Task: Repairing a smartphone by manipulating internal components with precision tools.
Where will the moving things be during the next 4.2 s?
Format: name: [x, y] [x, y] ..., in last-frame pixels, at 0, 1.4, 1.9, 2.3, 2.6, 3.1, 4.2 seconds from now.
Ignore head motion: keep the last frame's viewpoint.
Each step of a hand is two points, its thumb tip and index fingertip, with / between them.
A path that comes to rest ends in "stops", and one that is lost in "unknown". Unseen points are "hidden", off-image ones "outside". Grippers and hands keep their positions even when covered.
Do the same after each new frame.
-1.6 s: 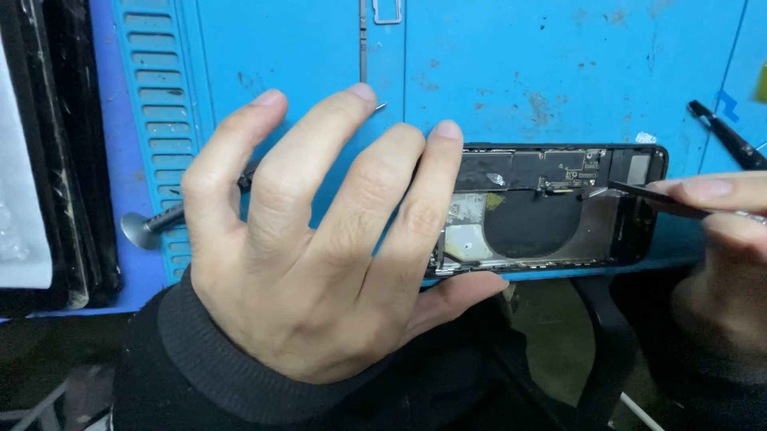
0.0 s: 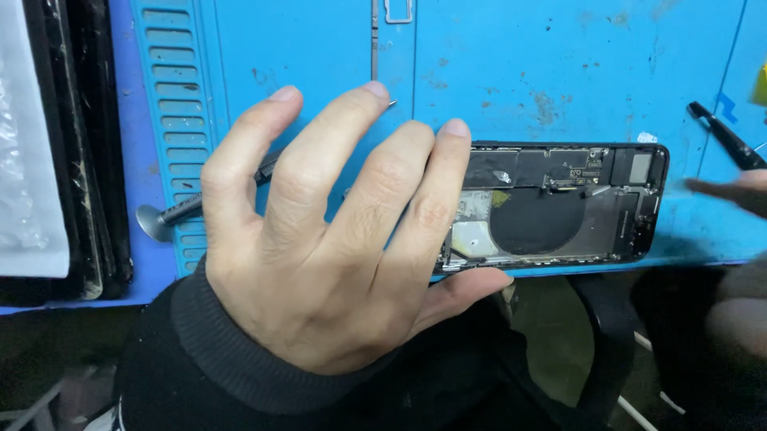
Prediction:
flat-bladed metal pry tool: hidden hidden [688, 197] [685, 200] [687, 198] [686, 197] [733, 208]

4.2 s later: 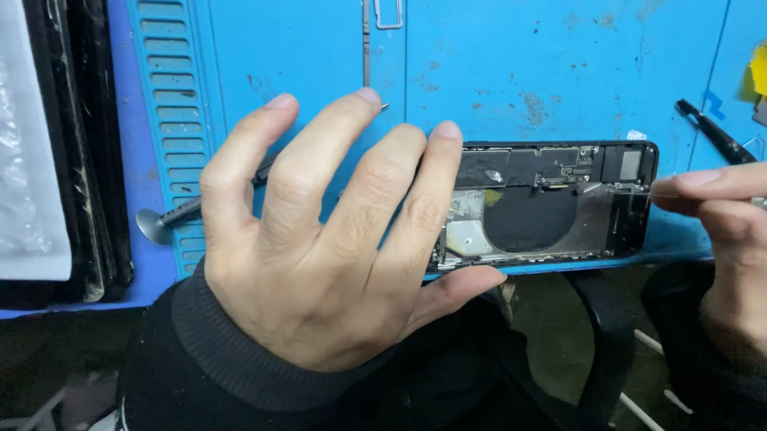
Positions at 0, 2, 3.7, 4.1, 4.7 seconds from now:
flat-bladed metal pry tool: [731, 200] hidden outside outside hidden
black curved-tip tweezers: hidden hidden hidden outside [697, 219]
left hand: [507, 258]/[440, 128] [514, 266]/[434, 134] [538, 287]/[459, 155] [536, 271]/[457, 146] [527, 251]/[463, 133]

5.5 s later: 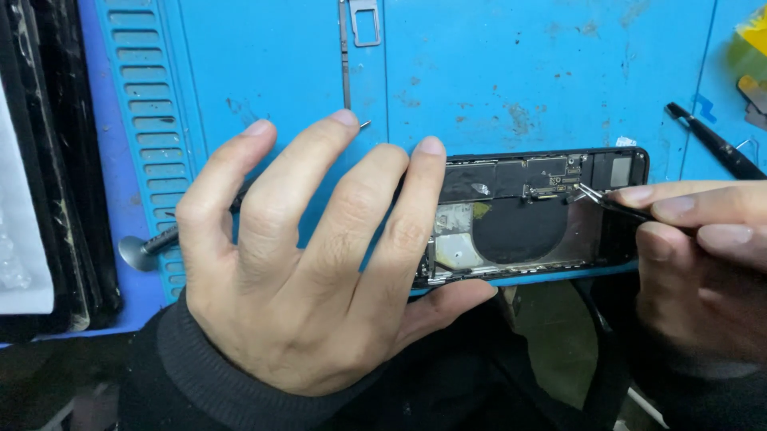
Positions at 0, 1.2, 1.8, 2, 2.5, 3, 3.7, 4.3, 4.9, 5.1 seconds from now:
right hand: [657, 227]/[715, 214] [665, 217]/[687, 222] [665, 217]/[698, 214] [671, 217]/[713, 210] [668, 217]/[709, 211] [664, 221]/[720, 206] [673, 220]/[726, 208] [672, 217]/[722, 205] [669, 224]/[723, 209] [673, 213]/[705, 220]

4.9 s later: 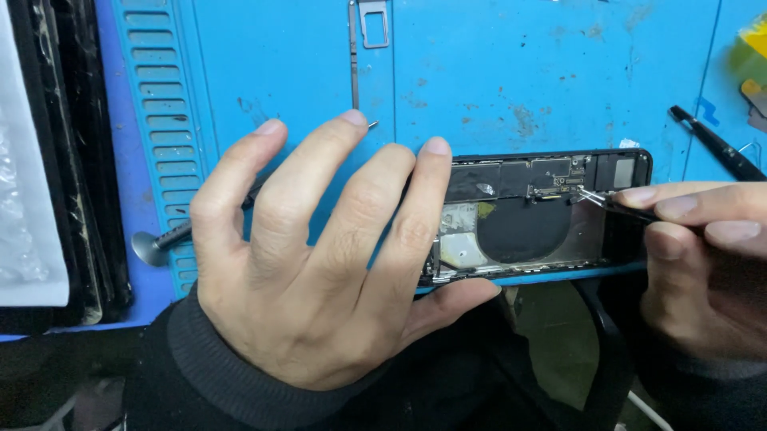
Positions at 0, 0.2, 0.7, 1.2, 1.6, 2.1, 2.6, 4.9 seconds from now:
black curved-tip tweezers: [681, 224] [684, 223] [681, 221] [679, 219] [679, 219] [685, 222] [686, 224] outside
tiny silver screw: [580, 188] [580, 188] [580, 188] [580, 188] [577, 190] [581, 190] [581, 191] [685, 40]
left hand: [498, 279]/[434, 151] [499, 279]/[433, 152] [499, 281]/[435, 152] [494, 281]/[431, 155] [494, 283]/[430, 154] [497, 281]/[433, 154] [493, 278]/[431, 151] [493, 302]/[415, 170]
right hand: [668, 229]/[721, 216] [673, 218]/[703, 226] [666, 222]/[719, 213] [662, 218]/[675, 215] [663, 220]/[714, 200] [681, 220]/[738, 206] [671, 222]/[717, 223] outside/[756, 66]

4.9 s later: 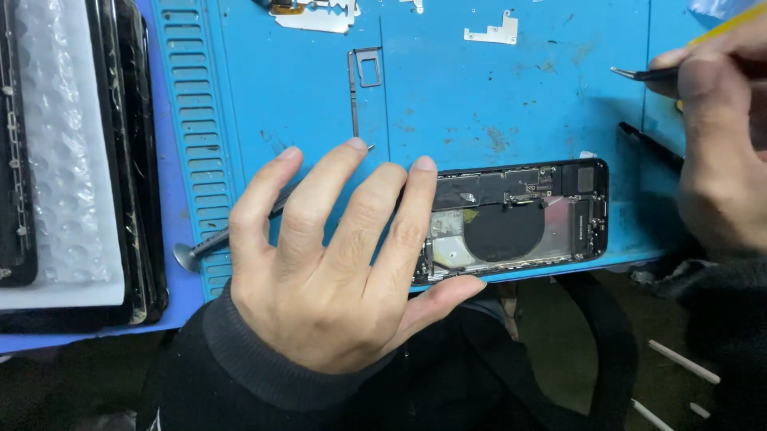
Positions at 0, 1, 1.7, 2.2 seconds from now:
black curved-tip tweezers: [689, 73] [666, 69] [666, 68] [659, 71]
tiny silver screw: [612, 68] [591, 72] [595, 68] hidden
right hand: [691, 73]/[675, 85] [668, 86]/[651, 89] [670, 70]/[648, 72] [653, 61]/[613, 82]

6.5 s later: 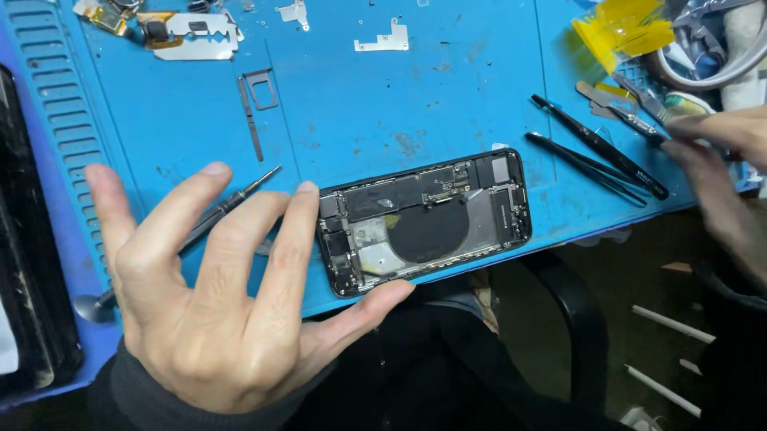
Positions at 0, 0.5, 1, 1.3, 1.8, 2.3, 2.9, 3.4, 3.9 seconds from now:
flat-bladed metal pry tool: [657, 110] [601, 112] [473, 118] [459, 125] [455, 120] [450, 118] [455, 117] [446, 122] [437, 124]
left hand: [390, 298]/[301, 208] [374, 285]/[259, 193] [361, 285]/[259, 206] [349, 285]/[249, 207] [335, 286]/[245, 215] [335, 283]/[246, 205] [331, 283]/[246, 205] [338, 285]/[247, 210] [335, 286]/[248, 211]

